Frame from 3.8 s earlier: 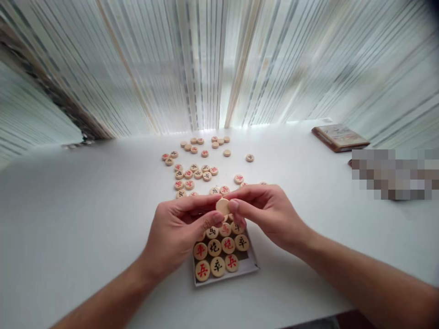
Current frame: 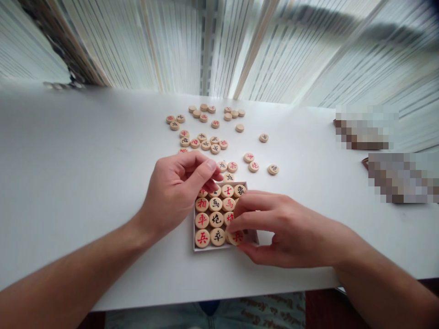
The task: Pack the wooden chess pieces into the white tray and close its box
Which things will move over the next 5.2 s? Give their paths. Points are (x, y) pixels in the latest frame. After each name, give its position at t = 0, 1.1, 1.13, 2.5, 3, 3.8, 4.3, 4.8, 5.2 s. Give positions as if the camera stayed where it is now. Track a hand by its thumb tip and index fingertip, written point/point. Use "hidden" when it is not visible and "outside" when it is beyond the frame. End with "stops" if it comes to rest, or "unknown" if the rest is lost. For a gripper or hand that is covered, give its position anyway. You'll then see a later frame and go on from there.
round wooden chess piece with black character: (202, 138) (202, 138) (202, 138) (202, 138) (202, 138) (202, 138) (201, 137) (231, 163) (231, 174)
left hand: (217, 161)/(221, 177) (215, 159)/(217, 175) (214, 158)/(216, 174) (172, 123)/(178, 137) (165, 135)/(168, 135) (172, 139)/(176, 140) (174, 139)/(178, 140) (221, 166)/(221, 164) (236, 189)/(236, 168)
right hand: (241, 238)/(237, 247) (242, 234)/(243, 248) (244, 225)/(245, 237) (266, 145)/(258, 137) (248, 130)/(243, 127) (204, 134)/(202, 136) (200, 135)/(202, 134) (226, 154)/(222, 151) (227, 181)/(234, 176)

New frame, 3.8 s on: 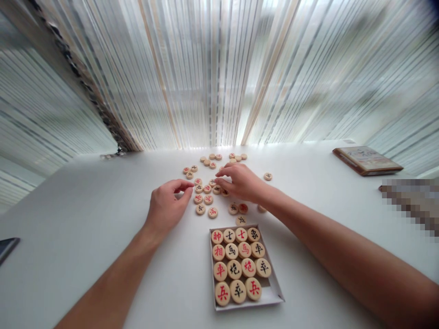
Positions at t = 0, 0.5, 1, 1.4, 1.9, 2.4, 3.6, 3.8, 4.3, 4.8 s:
round wooden chess piece with black character: (213, 184) (214, 183) (242, 214) (244, 224) (240, 220) (240, 222) (242, 223) (243, 224) (242, 223) (242, 219)
left hand: (191, 188)/(193, 187) (193, 189)/(196, 188) (234, 214)/(234, 210) (250, 237)/(247, 215) (244, 230)/(243, 213) (242, 222)/(243, 214) (246, 226)/(250, 212) (244, 223)/(248, 211) (247, 225)/(247, 216) (252, 230)/(247, 205)
right hand: (217, 179)/(215, 181) (213, 181)/(214, 180) (236, 206)/(233, 200) (240, 232)/(247, 224) (241, 231)/(238, 218) (237, 236)/(234, 217) (236, 238)/(240, 229) (237, 234)/(241, 229) (237, 235)/(241, 231) (240, 223)/(240, 215)

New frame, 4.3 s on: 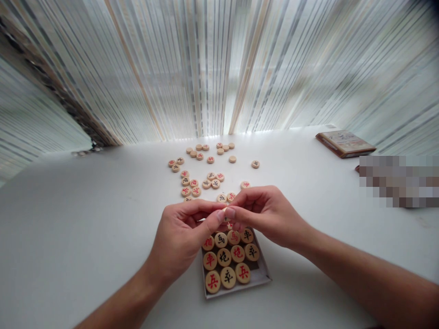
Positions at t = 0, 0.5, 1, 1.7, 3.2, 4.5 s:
left hand: (233, 214)/(232, 205) (237, 219)/(233, 195) (238, 222)/(232, 200) (232, 226)/(236, 205) (222, 221)/(235, 203) (224, 216)/(227, 200)
right hand: (221, 225)/(227, 221) (225, 213)/(226, 205) (229, 229)/(225, 206) (226, 217)/(231, 218) (231, 232)/(222, 209) (229, 214)/(221, 194)

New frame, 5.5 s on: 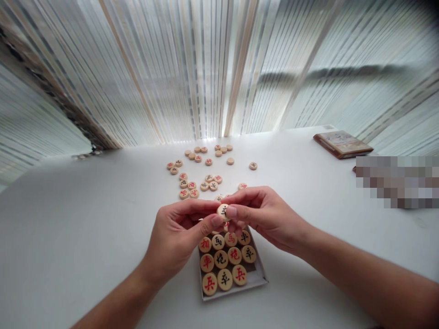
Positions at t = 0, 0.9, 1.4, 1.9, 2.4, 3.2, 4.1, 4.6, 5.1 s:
round wooden chess piece with black character: (224, 212) (223, 208) (225, 209) (227, 215) (226, 210) (231, 215) (222, 214) (224, 214) (237, 230)
left hand: (231, 220)/(227, 206) (225, 213)/(225, 203) (226, 220)/(225, 200) (229, 225)/(235, 208) (227, 218)/(228, 200) (229, 225)/(235, 208) (215, 219)/(223, 213) (223, 213)/(226, 206) (225, 212)/(227, 207)
right hand: (224, 220)/(218, 204) (225, 223)/(219, 208) (224, 214)/(228, 216) (218, 221)/(231, 223) (222, 228)/(218, 214) (220, 228)/(231, 222) (219, 226)/(211, 213) (222, 225)/(223, 215) (239, 237)/(241, 231)

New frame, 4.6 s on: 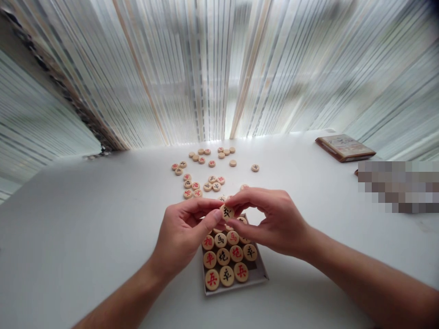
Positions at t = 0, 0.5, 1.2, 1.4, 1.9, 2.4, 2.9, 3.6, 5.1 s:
round wooden chess piece with black character: (227, 212) (239, 225) (259, 268) (258, 270) stops
round wooden chess piece with black character: (223, 198) (223, 198) (223, 198) (223, 198) (223, 198) (223, 198) (223, 198) (223, 198) (232, 207)
left hand: (226, 211)/(228, 205) (227, 210)/(230, 206) (224, 210)/(230, 207) (224, 210)/(229, 205) (222, 209)/(229, 206) (222, 210)/(229, 207) (222, 210)/(229, 207) (197, 187)/(201, 185) (213, 199)/(216, 200)
right hand: (224, 223)/(225, 213) (241, 234)/(242, 229) (263, 275)/(261, 268) (261, 279)/(259, 268) (269, 283)/(265, 286) (270, 285)/(269, 288) (270, 281)/(263, 280) (273, 172)/(276, 186) (231, 215)/(224, 206)

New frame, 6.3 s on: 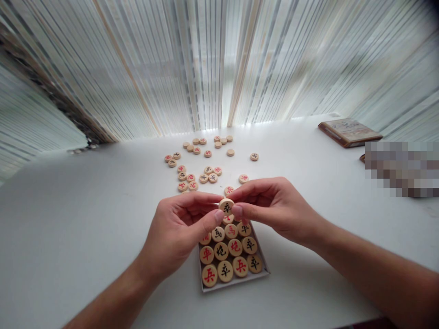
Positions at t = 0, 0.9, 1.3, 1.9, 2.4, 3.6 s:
round wooden chess piece with black character: (227, 207) (235, 215) (233, 216) (237, 223) (235, 221) (231, 212)
left hand: (234, 217)/(228, 203) (232, 226)/(241, 209) (231, 229)/(239, 202) (232, 232)/(245, 217) (231, 231)/(241, 213) (229, 224)/(234, 200)
right hand: (229, 225)/(223, 200) (226, 235)/(235, 217) (229, 223)/(233, 218) (230, 248)/(238, 226) (230, 243)/(236, 226) (234, 225)/(217, 215)

